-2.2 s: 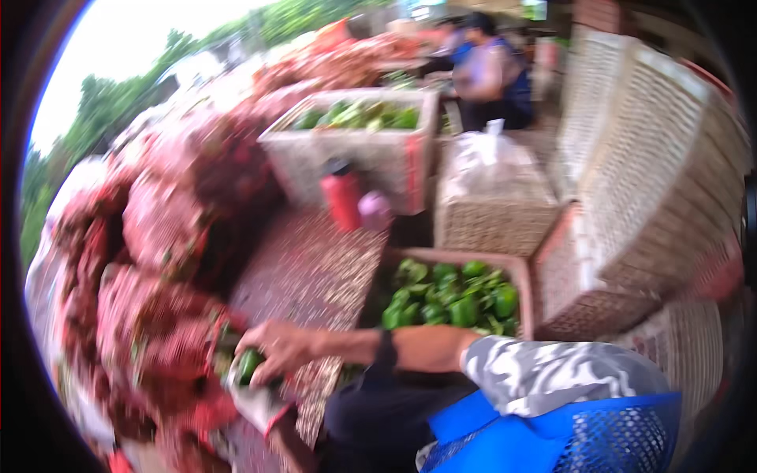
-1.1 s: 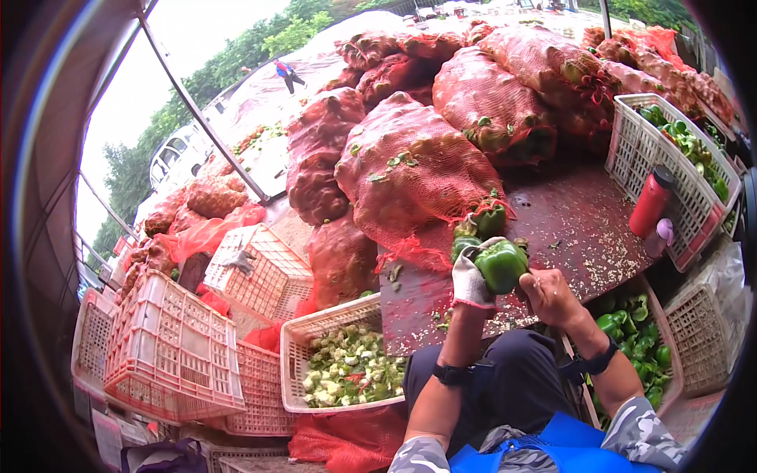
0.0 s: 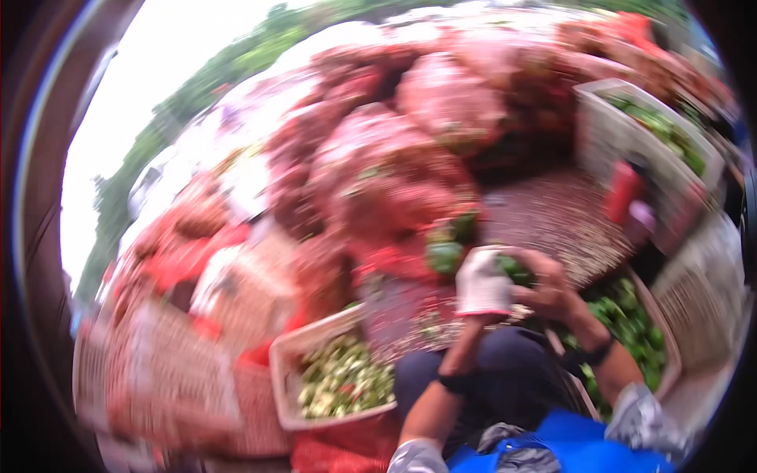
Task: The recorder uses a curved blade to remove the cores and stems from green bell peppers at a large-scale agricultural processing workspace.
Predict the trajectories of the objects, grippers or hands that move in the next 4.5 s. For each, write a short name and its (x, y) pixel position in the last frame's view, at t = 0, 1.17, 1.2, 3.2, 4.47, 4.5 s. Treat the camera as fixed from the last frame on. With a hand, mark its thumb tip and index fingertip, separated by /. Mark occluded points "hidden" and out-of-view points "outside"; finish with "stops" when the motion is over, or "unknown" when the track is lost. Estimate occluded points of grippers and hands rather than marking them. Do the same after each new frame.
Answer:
green bell pepper: (512, 271) (509, 293) (512, 287) (537, 310) hidden hidden
cut green pepper piece: hidden (569, 281) (586, 275) hidden hidden hidden
left hand: (492, 267)/(498, 250) (506, 266)/(520, 267) (495, 253)/(515, 261) (531, 333)/(528, 321) (539, 283)/(534, 278) (538, 282)/(535, 278)
right hand: (512, 295)/(508, 249) (576, 299)/(564, 284) (591, 294)/(580, 281) (549, 320)/(544, 293) (549, 297)/(548, 282) (549, 297)/(548, 283)

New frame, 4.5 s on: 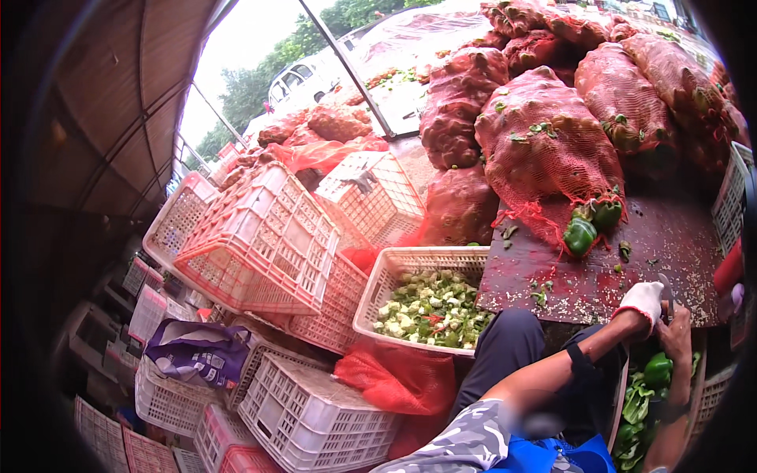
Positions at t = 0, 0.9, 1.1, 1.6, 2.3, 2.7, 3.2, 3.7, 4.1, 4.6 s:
curved knife: (667, 296) hidden hidden hidden hidden (690, 335) (592, 373) (591, 373) (590, 374) (708, 374)
left hand: (655, 301)/(654, 296) (663, 288)/(662, 292) (667, 298)/(666, 301) (678, 293)/(672, 298) (657, 269)/(639, 251) (477, 251)/(485, 247) (437, 225)/(446, 233) (444, 242)/(461, 255) (454, 243)/(468, 258) (545, 247)/(554, 252)
right hand: (655, 321)/(660, 308) (678, 315)/(685, 302) (700, 318)/(706, 307) (675, 325)/(682, 311) (656, 305)/(659, 294) (677, 358)/(682, 357) (591, 394)/(592, 390) (576, 406)/(578, 402) (587, 393)/(588, 391) (692, 385)/(691, 378)

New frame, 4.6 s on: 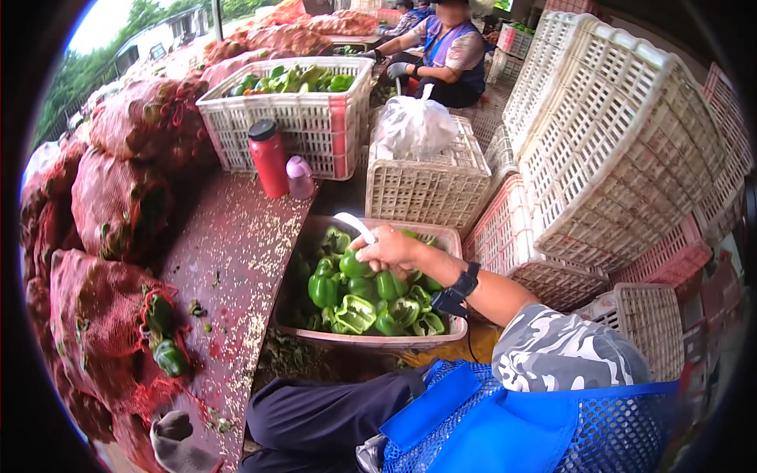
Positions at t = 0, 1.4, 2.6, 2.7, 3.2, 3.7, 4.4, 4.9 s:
curved knife: (358, 228) (148, 350) (172, 345) (170, 356) (175, 361) (150, 377) (152, 378) (146, 382)
left hand: (169, 423)/(175, 412) (186, 371)/(194, 378) (196, 359)/(195, 358) (195, 372)/(193, 371) (189, 369)/(211, 375) (167, 382)/(189, 385) (163, 380)/(192, 387) (167, 388)/(189, 386)
right hand: (359, 255)/(353, 253) (403, 277)/(396, 260) (385, 288)/(371, 269) (381, 294)/(366, 275) (392, 310)/(380, 290) (380, 326)/(369, 307) (352, 312)/(341, 293) (352, 316)/(338, 297)

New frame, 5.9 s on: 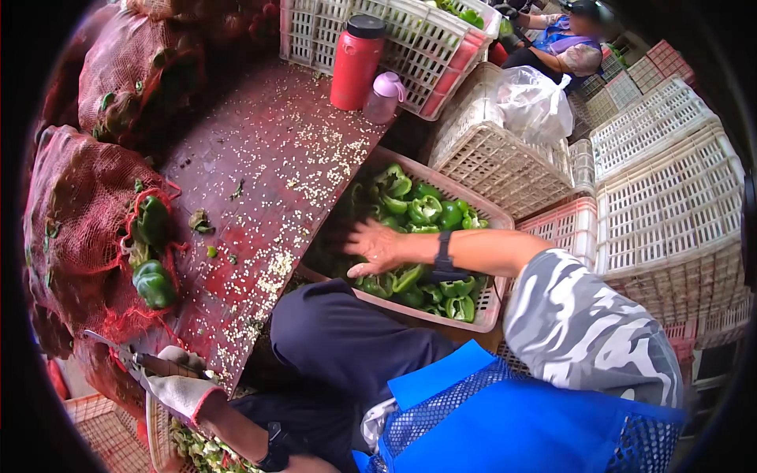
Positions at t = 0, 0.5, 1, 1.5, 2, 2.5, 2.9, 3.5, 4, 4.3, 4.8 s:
curved knife: (118, 349) (118, 363) (120, 362) (114, 365) (120, 365) (117, 375) (118, 367) (117, 363) (117, 369) (120, 363) (121, 370)
left hand: (135, 357)/(172, 359) (128, 364)/(163, 369) (132, 358)/(158, 358) (124, 361)/(137, 352) (122, 361)/(139, 354) (135, 356)/(141, 351) (122, 361)/(133, 352) (122, 357)/(150, 362) (128, 363)/(141, 357) (134, 361)/(149, 353) (125, 367)/(160, 363)
right hand: (354, 276)/(337, 247) (353, 241)/(338, 199) (393, 225)/(383, 190) (405, 234)/(394, 202) (441, 279)/(436, 245) (429, 282)/(439, 252) (453, 245)/(466, 214) (446, 240)/(465, 217) (377, 285)/(366, 247) (412, 271)/(410, 236) (478, 320)/(481, 316)

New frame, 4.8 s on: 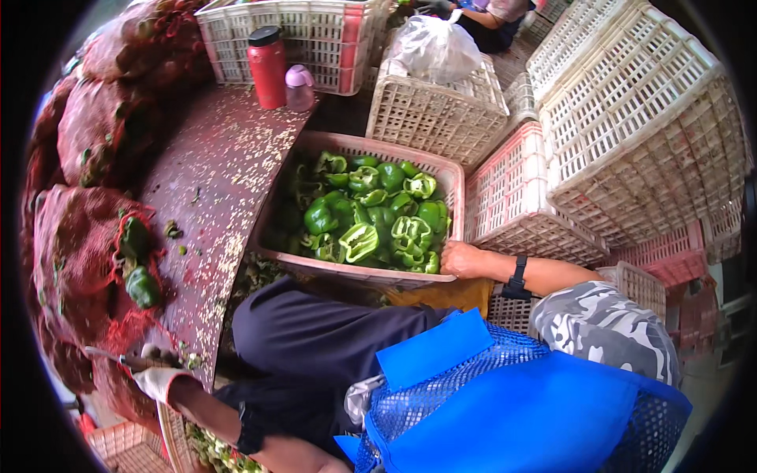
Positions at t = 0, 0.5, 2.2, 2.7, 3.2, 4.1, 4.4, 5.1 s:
curved knife: (118, 358) (117, 350) (144, 242) (136, 235) (129, 268) (131, 283) (166, 295) (139, 230)
green bell pepper: (143, 287) (143, 287) (146, 273) (136, 270) (130, 295) (143, 296) (136, 304) (143, 263)
pink crate of cut peppers: (364, 210) (365, 209) (336, 214) stops
left hand: (121, 356)/(149, 350) (124, 348)/(146, 341) (139, 285)/(137, 287) (132, 275)/(128, 262) (119, 298)/(118, 290) (124, 306)/(122, 297) (121, 313)/(120, 305) (146, 270)/(131, 259)
right hand: (451, 275)/(454, 270) (450, 283)/(453, 278) (152, 272)/(148, 252) (140, 273)/(137, 250) (139, 302)/(134, 275) (151, 288)/(153, 285) (182, 294)/(191, 288) (142, 267)/(137, 239)

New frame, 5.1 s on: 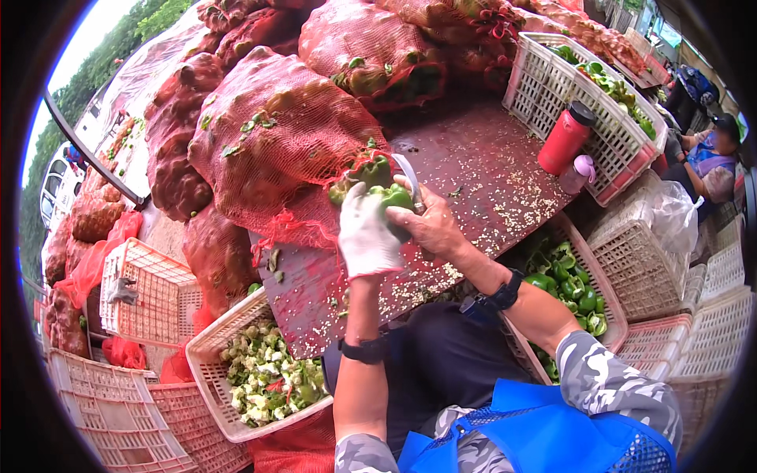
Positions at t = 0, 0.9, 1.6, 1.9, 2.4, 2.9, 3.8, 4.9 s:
curved knife: (409, 181) (446, 188) (358, 208) (359, 206) (405, 168) (430, 182) (528, 254) (416, 175)
green bell pepper: (392, 209) (355, 216) (386, 237) (388, 236) (385, 230) (347, 229) hidden hidden
green bell pepper: (376, 173) (376, 173) (376, 173) (376, 173) (376, 173) (376, 173) (376, 173) (399, 205)
cut green pepper piece: hidden (430, 225) (435, 224) (437, 224) (437, 224) (431, 228) (541, 293) hidden
pale pepper core: hidden hidden hidden hidden (405, 188) (394, 215) hidden hidden
left hand: (381, 213)/(374, 192) (335, 199)/(352, 191) (376, 224)/(380, 224) (391, 228)/(386, 222) (361, 210)/(380, 204) (324, 216)/(334, 205) (368, 208)/(383, 211) (362, 210)/(363, 196)
right hand: (392, 213)/(394, 183) (431, 216)/(422, 201) (386, 233)/(376, 213) (378, 227)/(380, 215) (400, 202)/(402, 190) (427, 208)/(441, 194) (544, 292)/(541, 275) (404, 221)/(407, 182)

